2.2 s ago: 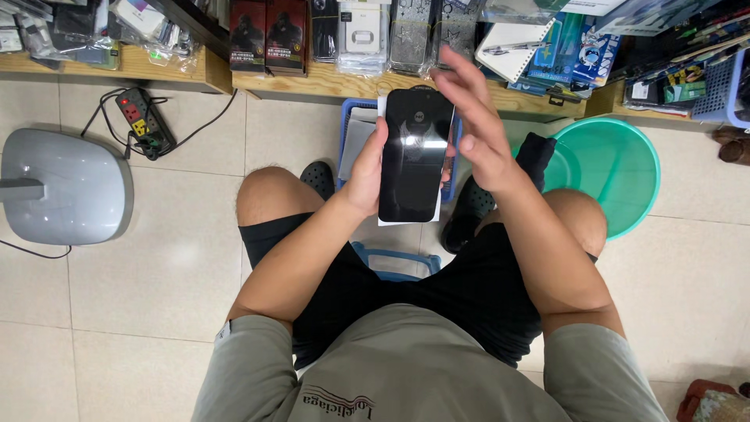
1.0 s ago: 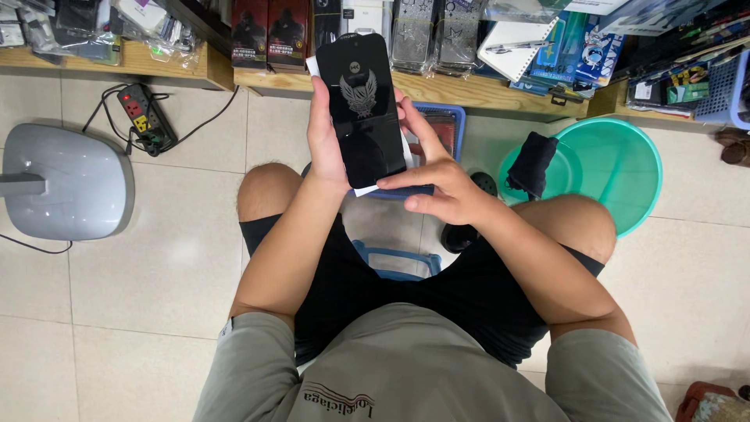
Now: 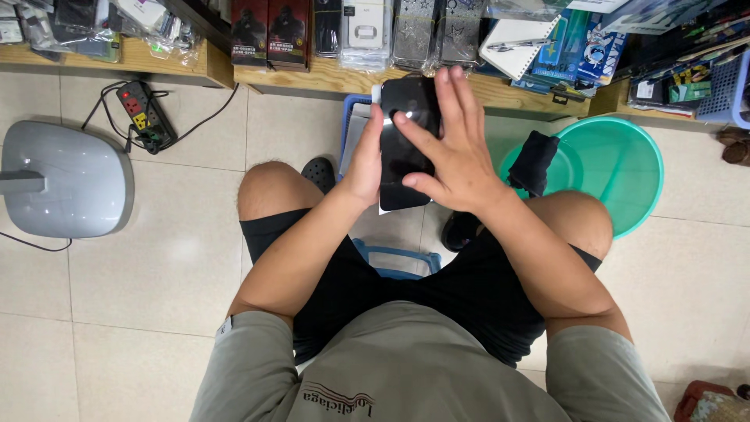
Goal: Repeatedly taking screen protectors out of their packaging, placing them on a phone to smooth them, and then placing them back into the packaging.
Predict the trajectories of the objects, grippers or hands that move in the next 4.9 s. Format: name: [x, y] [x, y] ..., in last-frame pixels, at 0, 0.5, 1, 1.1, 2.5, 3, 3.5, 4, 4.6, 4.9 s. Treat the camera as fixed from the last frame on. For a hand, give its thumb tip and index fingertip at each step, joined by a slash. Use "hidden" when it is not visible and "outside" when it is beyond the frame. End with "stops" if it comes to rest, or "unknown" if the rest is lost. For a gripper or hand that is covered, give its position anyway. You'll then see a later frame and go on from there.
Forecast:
black screen protector with eagle print: [408, 143] [360, 110] [356, 108] [353, 107] [408, 142] [413, 155] [424, 160] [417, 155] [429, 142] [431, 142]
white paper sleeve: [398, 152] [357, 120] [353, 120] [355, 119] [399, 149] [407, 158] [409, 160] [408, 159] [414, 136] [421, 136]
left hand: [375, 104]/[432, 98] [314, 81]/[389, 88] [303, 80]/[381, 85] [301, 79]/[383, 86] [372, 108]/[434, 107] [382, 113]/[443, 104] [405, 126]/[447, 110] [393, 121]/[440, 105] [410, 128]/[441, 110] [432, 130]/[443, 98]
right hand: [410, 180]/[398, 115] [371, 236]/[354, 186] [383, 226]/[363, 173] [394, 215]/[373, 160] [412, 190]/[411, 117] [406, 204]/[388, 138] [422, 177]/[421, 104] [432, 163]/[441, 87] [437, 142]/[463, 75] [436, 122]/[448, 83]

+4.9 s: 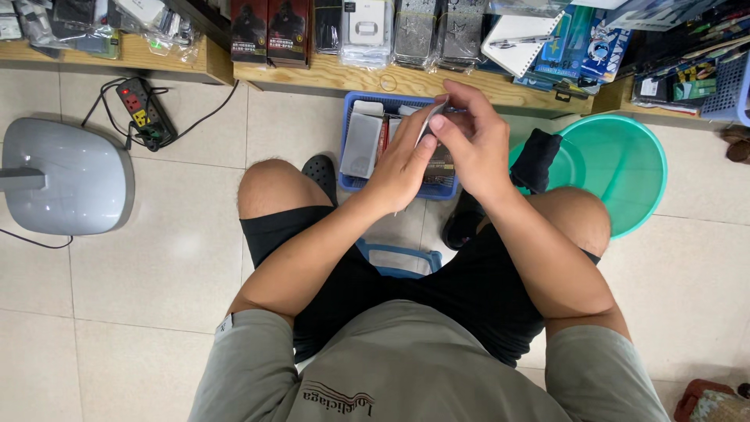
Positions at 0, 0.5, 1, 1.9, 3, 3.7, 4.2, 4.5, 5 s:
black screen protector with eagle print: [431, 141] [494, 132] [488, 141] [471, 139] [477, 102] [418, 132] [418, 128] [424, 127] [464, 122]
white paper sleeve: [422, 135] [416, 143] [420, 148] [418, 153] [412, 151] [348, 90] [346, 84] [355, 85] [419, 140]
left hand: [432, 129]/[444, 96] [408, 119]/[422, 103] [411, 119]/[437, 122] [413, 120]/[433, 106] [395, 110]/[419, 108] [314, 88]/[350, 65] [312, 80]/[332, 60] [325, 78]/[344, 62] [418, 120]/[432, 105]
right hand: [436, 121]/[449, 81] [555, 70]/[505, 47] [552, 83]/[504, 59] [525, 76]/[479, 57] [560, 93]/[543, 43] [460, 172]/[515, 86] [452, 165]/[509, 96] [457, 169]/[521, 85] [503, 101]/[529, 36]

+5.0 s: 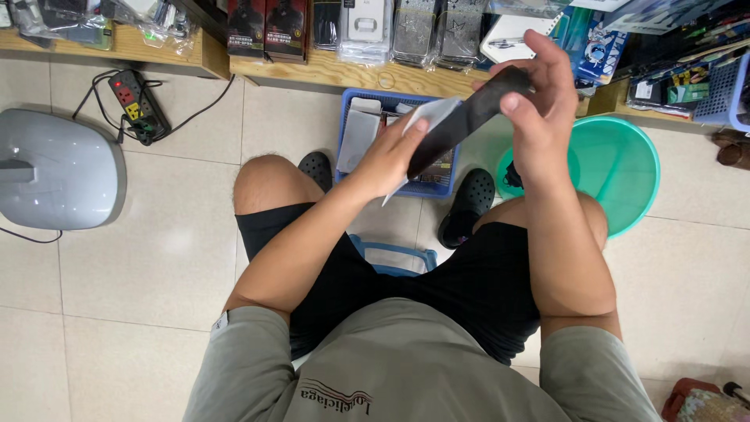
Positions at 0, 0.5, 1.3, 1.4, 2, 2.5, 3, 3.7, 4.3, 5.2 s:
black screen protector with eagle print: [465, 121] [449, 138] [436, 119] [430, 117] [420, 108] [409, 95] [448, 138] [572, 86] [551, 89] [540, 94]
white paper sleeve: [420, 138] [435, 179] [429, 182] [427, 181] [411, 165] [405, 154] [430, 187] [433, 171] [443, 169] [439, 177]
left hand: [420, 118]/[433, 103] [437, 129]/[466, 135] [399, 111]/[461, 117] [395, 109]/[457, 110] [384, 96]/[408, 88] [375, 86]/[392, 72] [416, 120]/[423, 111] [440, 147]/[417, 157] [450, 158]/[444, 147] [447, 151]/[441, 138]
right hand: [505, 100]/[533, 36] [454, 92]/[481, 59] [498, 111]/[477, 47] [495, 117]/[468, 54] [451, 157]/[416, 118] [426, 221]/[395, 181] [514, 77]/[479, 37] [706, 38]/outside [687, 60]/[613, 33] [672, 69]/[594, 40]

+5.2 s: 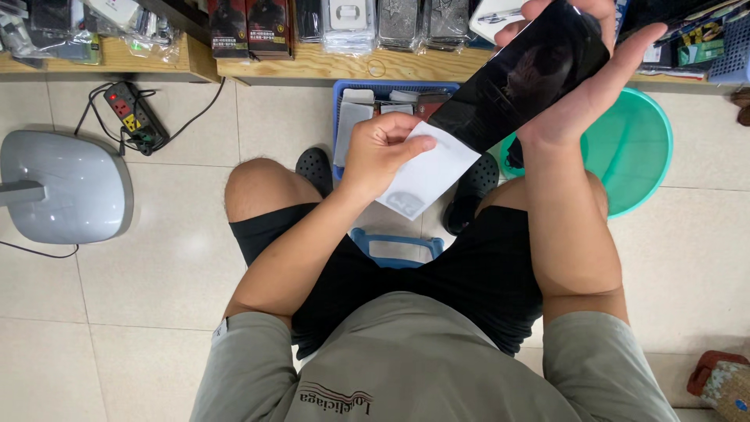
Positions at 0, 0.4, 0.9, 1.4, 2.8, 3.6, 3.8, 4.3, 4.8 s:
black screen protector with eagle print: [519, 77] [516, 78] [524, 77] [545, 73] hidden hidden hidden hidden [474, 152]
white paper sleeve: [428, 170] [429, 169] [431, 166] [428, 168] [402, 139] [404, 139] [406, 141] [406, 153] [407, 153]
left hand: [433, 142]/[427, 129] [433, 145]/[428, 122] [432, 140]/[430, 129] [431, 142]/[424, 135] [406, 122]/[400, 113] [409, 125]/[402, 115] [410, 127]/[403, 115] [412, 147]/[416, 128] [410, 123]/[416, 102]
right hand: [658, 39]/[573, 13] [647, 26]/[558, 15] [659, 21]/[568, 3] [682, 15]/outside [426, 127]/[418, 120] [424, 117]/[417, 113] [428, 117]/[419, 121] [439, 102]/[442, 96] [436, 102]/[431, 101]

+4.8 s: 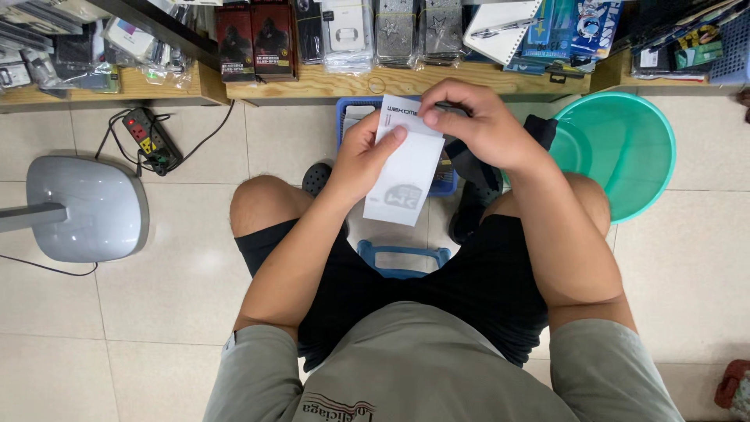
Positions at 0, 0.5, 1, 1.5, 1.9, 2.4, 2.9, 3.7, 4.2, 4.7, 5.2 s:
black screen protector with eagle print: [469, 158] [521, 86] [527, 86] [508, 95] [504, 100] [495, 96] [478, 101] [418, 127] [405, 124] hidden hidden
white paper sleeve: [404, 162] [408, 168] [422, 174] [422, 192] [420, 186] [420, 181] [429, 181] [410, 177] [389, 168] [391, 151] [392, 161]
left hand: [406, 133]/[412, 113] [414, 146]/[412, 148] [424, 158]/[420, 161] [432, 176]/[428, 179] [433, 179]/[425, 176] [434, 168]/[424, 172] [437, 160]/[422, 171] [414, 138]/[414, 140] [397, 125]/[399, 128] [407, 149]/[406, 115] [388, 128]/[436, 132]
right hand: [430, 112]/[425, 111] [625, 11]/[563, 18] [618, 6]/[577, 19] [574, 7]/[513, 22] [569, 11]/[503, 31] [553, 8]/[472, 30] [547, 19]/[476, 26] [460, 60]/[406, 85] [436, 85]/[413, 90] [422, 108]/[420, 82] [437, 99]/[428, 77]

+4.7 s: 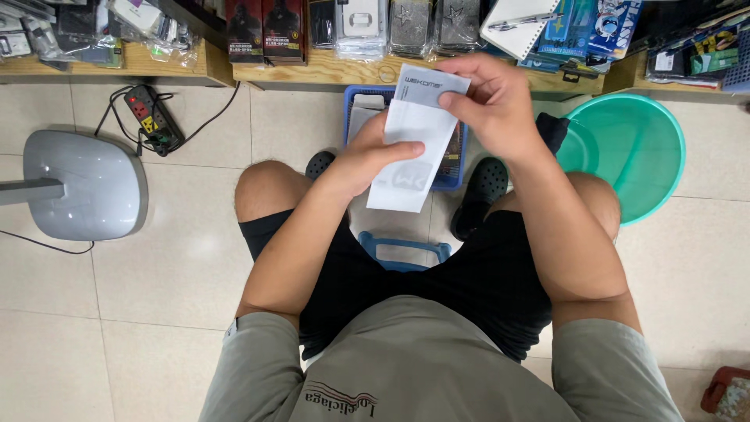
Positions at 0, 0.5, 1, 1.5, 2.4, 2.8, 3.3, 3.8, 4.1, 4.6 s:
white paper sleeve: [417, 138] [417, 149] [427, 124] [431, 120] [331, 158] [324, 124] [319, 86] stops
left hand: [421, 140]/[422, 106] [403, 117]/[451, 124] [416, 132]/[432, 108] [412, 114]/[419, 122] [339, 86]/[338, 91] [313, 91]/[310, 109] [324, 98]/[306, 116] [368, 113]/[357, 124] [374, 124]/[372, 124] [380, 127]/[380, 126]
right hand: [438, 99]/[438, 71] [455, 91]/[447, 67] [457, 75]/[462, 52] [466, 75]/[460, 54] [393, 134]/[390, 124] [381, 146]/[379, 142] [395, 162]/[410, 144] [392, 163]/[415, 132] [400, 164]/[417, 144] [406, 158]/[422, 150]

